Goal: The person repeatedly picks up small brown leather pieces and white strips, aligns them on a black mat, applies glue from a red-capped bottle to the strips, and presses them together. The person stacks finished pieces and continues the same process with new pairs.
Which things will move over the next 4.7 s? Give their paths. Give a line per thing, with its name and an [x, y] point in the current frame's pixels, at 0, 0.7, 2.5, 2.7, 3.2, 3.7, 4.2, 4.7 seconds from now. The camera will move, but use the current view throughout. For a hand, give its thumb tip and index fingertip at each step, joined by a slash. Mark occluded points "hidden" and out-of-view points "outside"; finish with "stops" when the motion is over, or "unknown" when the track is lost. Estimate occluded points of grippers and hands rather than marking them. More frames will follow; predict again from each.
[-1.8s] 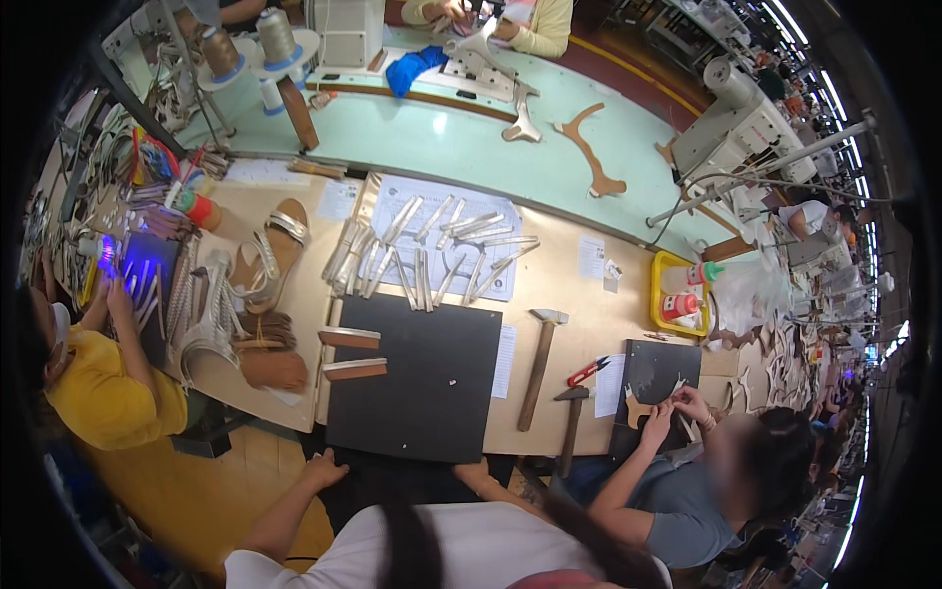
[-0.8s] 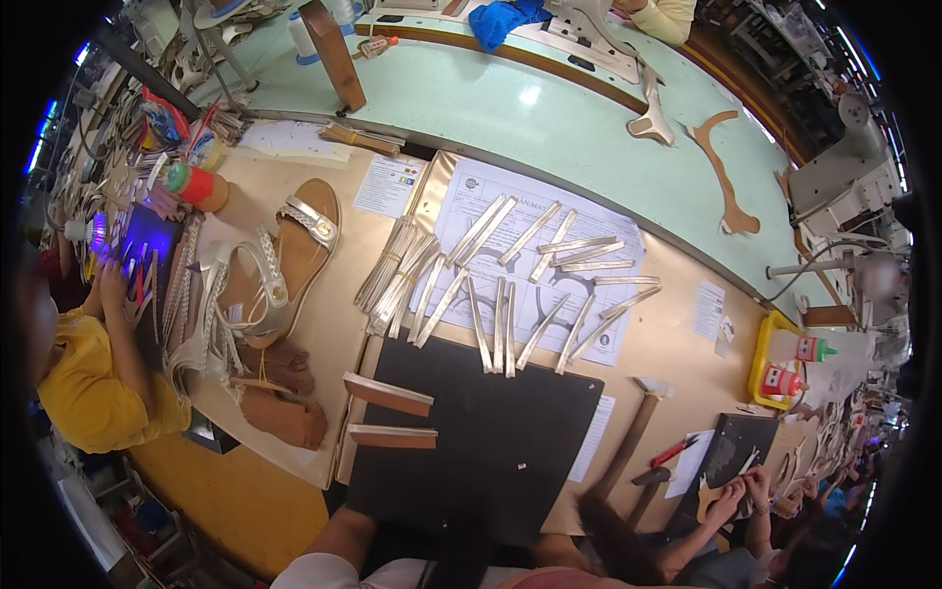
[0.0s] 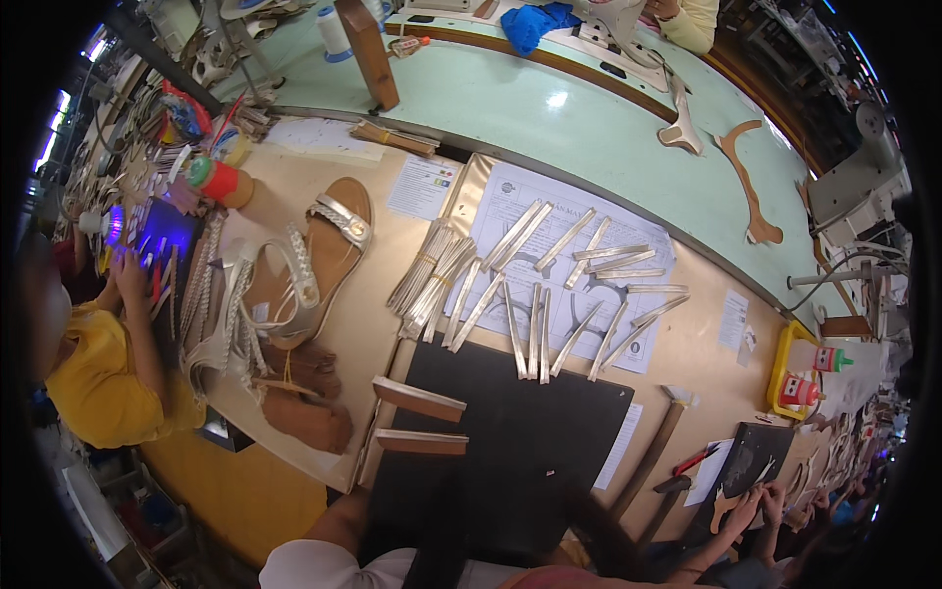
brown leather piece with white trim: [421, 442] [421, 442] [421, 442] [421, 442] [421, 442] [421, 442] [431, 428] [453, 387]
left hand: [400, 488]/[393, 472] [414, 463]/[413, 448] [348, 574]/[352, 556] outside unknown
right hand: [577, 479]/[595, 463] [498, 466]/[514, 452] [465, 579]/[469, 563] outside unknown

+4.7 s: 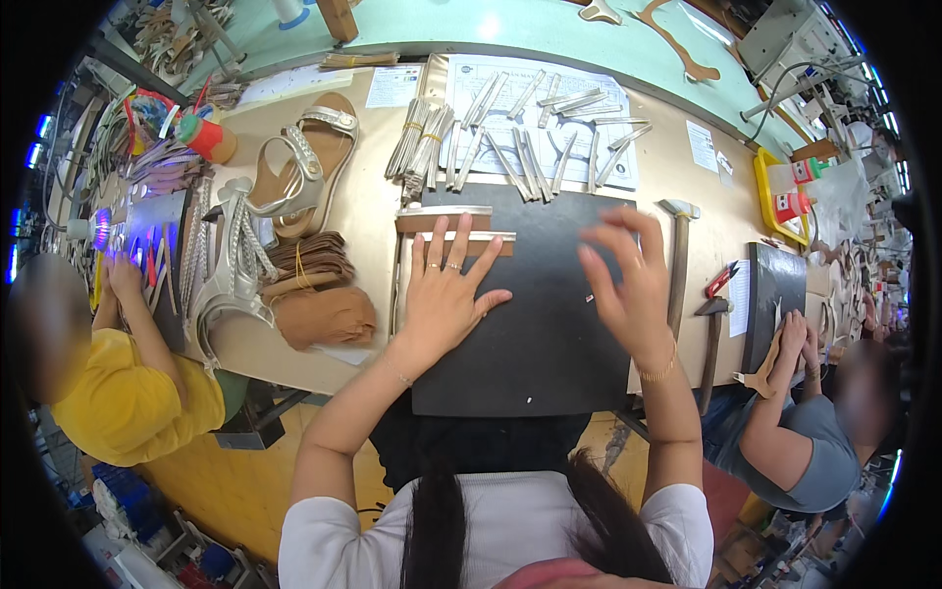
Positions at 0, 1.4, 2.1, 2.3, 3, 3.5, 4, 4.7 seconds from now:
brown leather piece with white trim: [465, 244] [450, 234] stops
white strip: hidden [550, 209] [583, 269] [583, 268] [565, 268] [572, 285] [570, 337] [511, 343]
brown leather piece: hidden hidden hidden hidden [316, 310] [476, 372] [510, 351] [513, 351]
left hand: [505, 298]/[500, 239] [489, 287]/[470, 224] [405, 352]/[404, 328] [298, 323]/[287, 307] [287, 316]/[274, 312] [446, 372]/[434, 343] [461, 354]/[458, 322] [509, 355]/[511, 345]
right hand: [578, 258]/[584, 238] [551, 182]/[546, 193] [591, 272]/[572, 275] [593, 270]/[574, 275] [572, 270]/[560, 273] [575, 293]/[574, 292] [581, 344]/[578, 342] [531, 362]/[531, 349]

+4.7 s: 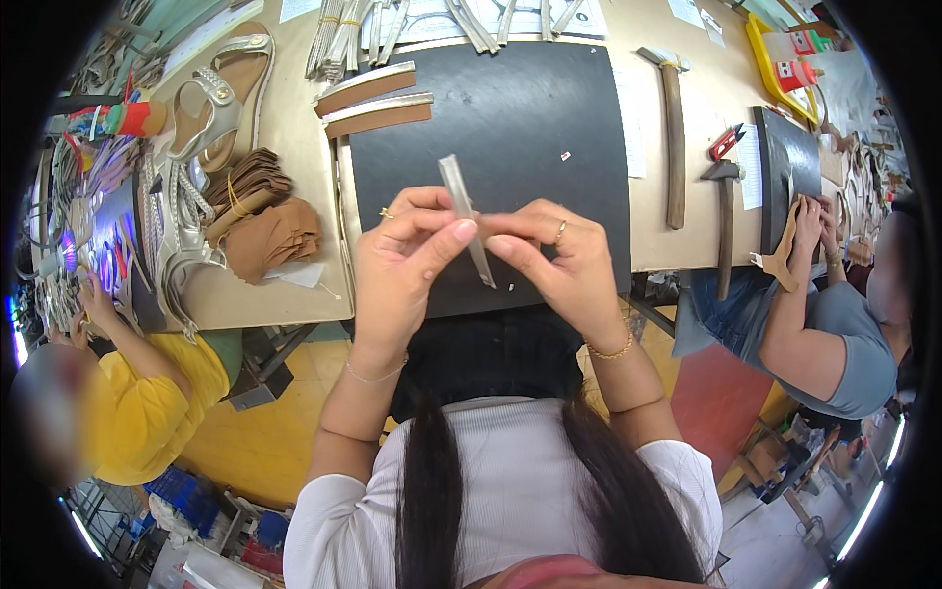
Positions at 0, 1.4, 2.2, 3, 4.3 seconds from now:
white strip: [467, 218] [466, 239] [475, 228] [480, 228] [469, 236]
brown leather piece: [480, 225] [480, 225] [480, 225] [487, 236] [465, 246]
left hand: [465, 233]/[467, 220] [458, 234]/[451, 232] [471, 220]/[465, 221] [476, 222]/[467, 220] [436, 252]/[418, 254]
right hand: [497, 239]/[495, 223] [560, 213]/[569, 203] [547, 235]/[556, 230] [516, 273]/[529, 263] [506, 280]/[511, 221]

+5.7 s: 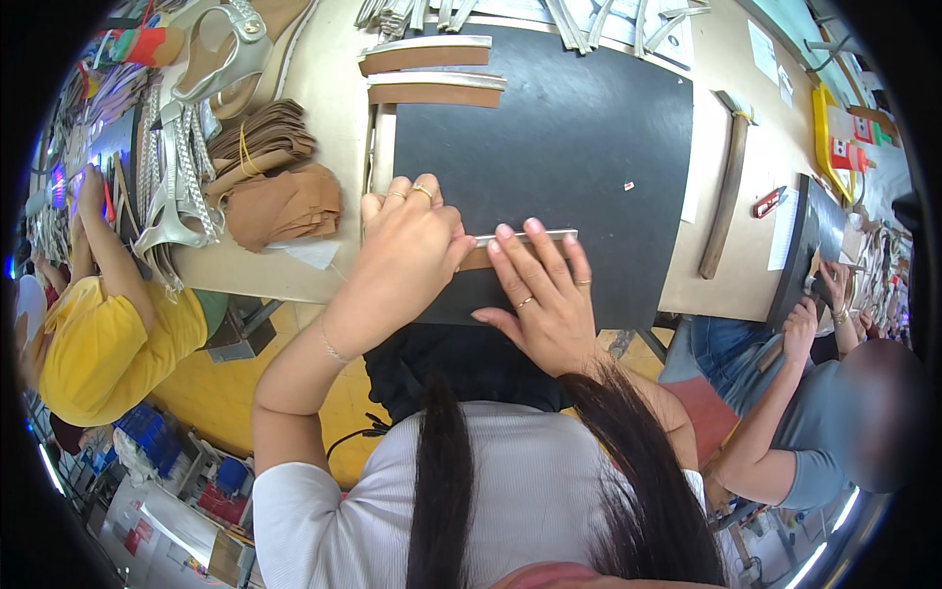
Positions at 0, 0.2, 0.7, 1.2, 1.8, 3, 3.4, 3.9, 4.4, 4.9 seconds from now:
white strip: [515, 236] [515, 236] [512, 238] [512, 236] [511, 235] [423, 63] stops
brown leather piece: [509, 255] [509, 256] [509, 255] [510, 251] [512, 252] [420, 79] stops
white strip: hidden hidden hidden hidden hidden [551, 7] outside [575, 95] [549, 190] [481, 245]
left hand: [466, 242]/[448, 240] [453, 245]/[436, 239] [462, 300]/[462, 257] [452, 280]/[470, 246] [486, 248]/[479, 221] [481, 243]/[492, 203] [469, 275]/[475, 236] [463, 215]/[462, 175] [525, 208]/[525, 157] [482, 257]/[474, 232]
right hand: [481, 314]/[494, 243] [477, 315]/[487, 242] [480, 313]/[488, 243] [473, 314]/[482, 241] [592, 250]/[637, 199] [583, 84]/[589, 55] [569, 42]/[573, 39] [658, 99]/[636, 93] [636, 175]/[618, 167] [595, 197]/[592, 166]

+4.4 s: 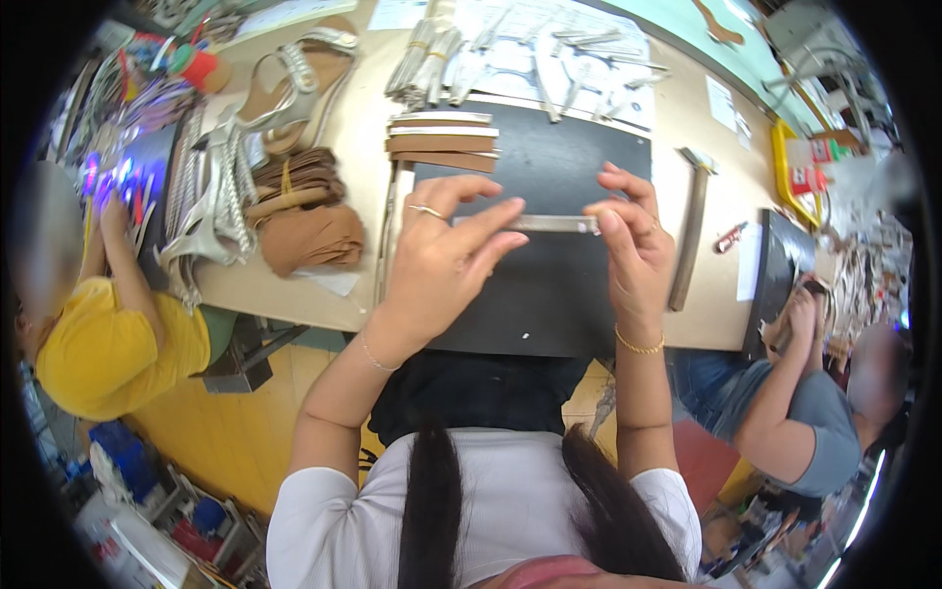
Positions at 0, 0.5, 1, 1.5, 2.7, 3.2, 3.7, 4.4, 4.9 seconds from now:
white strip: [530, 224] [480, 268] [453, 297] [423, 328] [351, 286] [280, 157] [300, 156] [300, 159] [246, 171]
bundle of brown leather pieces: [293, 183] [293, 183] [293, 183] [293, 183] [342, 168] [328, 181] [330, 181] [343, 181] [310, 175]
yellow rubber band: [286, 180] [286, 180] [286, 180] [286, 180] [286, 180] [314, 184] [341, 189] [341, 150] [341, 126]
left hand: [513, 244]/[513, 204] [479, 286]/[474, 264] [458, 311]/[454, 292] [436, 341]/[432, 323] [364, 296]/[356, 284] [273, 156]/[293, 144] [295, 150]/[311, 144] [293, 156]/[309, 148] [234, 173]/[250, 163]
right hand: [597, 215]/[584, 211] [567, 235]/[564, 213] [514, 215]/[525, 216] [365, 187]/[362, 153] [390, 194]/[366, 166] [351, 178]/[344, 167] [348, 180]/[356, 164] [417, 133]/[429, 130] [330, 174]/[315, 153]

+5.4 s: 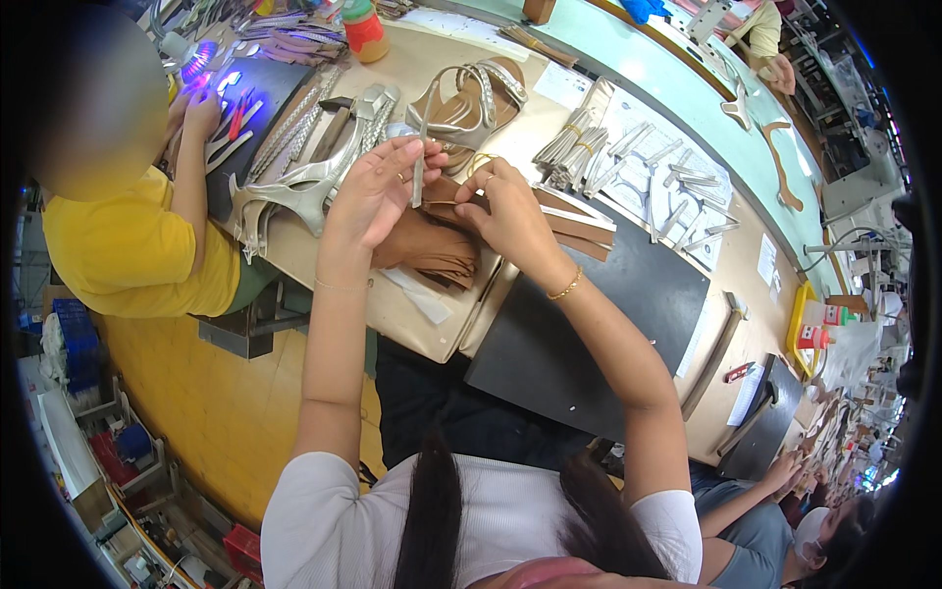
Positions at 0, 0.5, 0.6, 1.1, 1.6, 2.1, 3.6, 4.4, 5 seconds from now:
white strip: [421, 152] [443, 165] [489, 167] [570, 306] [559, 358] [565, 389] [570, 360] stops
bundle of brown leather pieces: [446, 200] [479, 214] stops
brown leather piece: [453, 197] [581, 283] [579, 324] [566, 348] stops
left hand: [410, 144]/[426, 142] [447, 160]/[451, 158] [477, 186]/[471, 176] [563, 297]/[567, 299] [546, 343]/[537, 312] [547, 395]/[568, 378] [556, 363]/[567, 348] stops
right hand: [464, 209]/[468, 200] [579, 270]/[583, 264] [578, 311]/[581, 304] [569, 371]/[602, 351] [580, 394]/[598, 398] [598, 404]/[601, 404] [602, 399]/[619, 387] [573, 408]/[598, 380] [567, 403]/[592, 371]

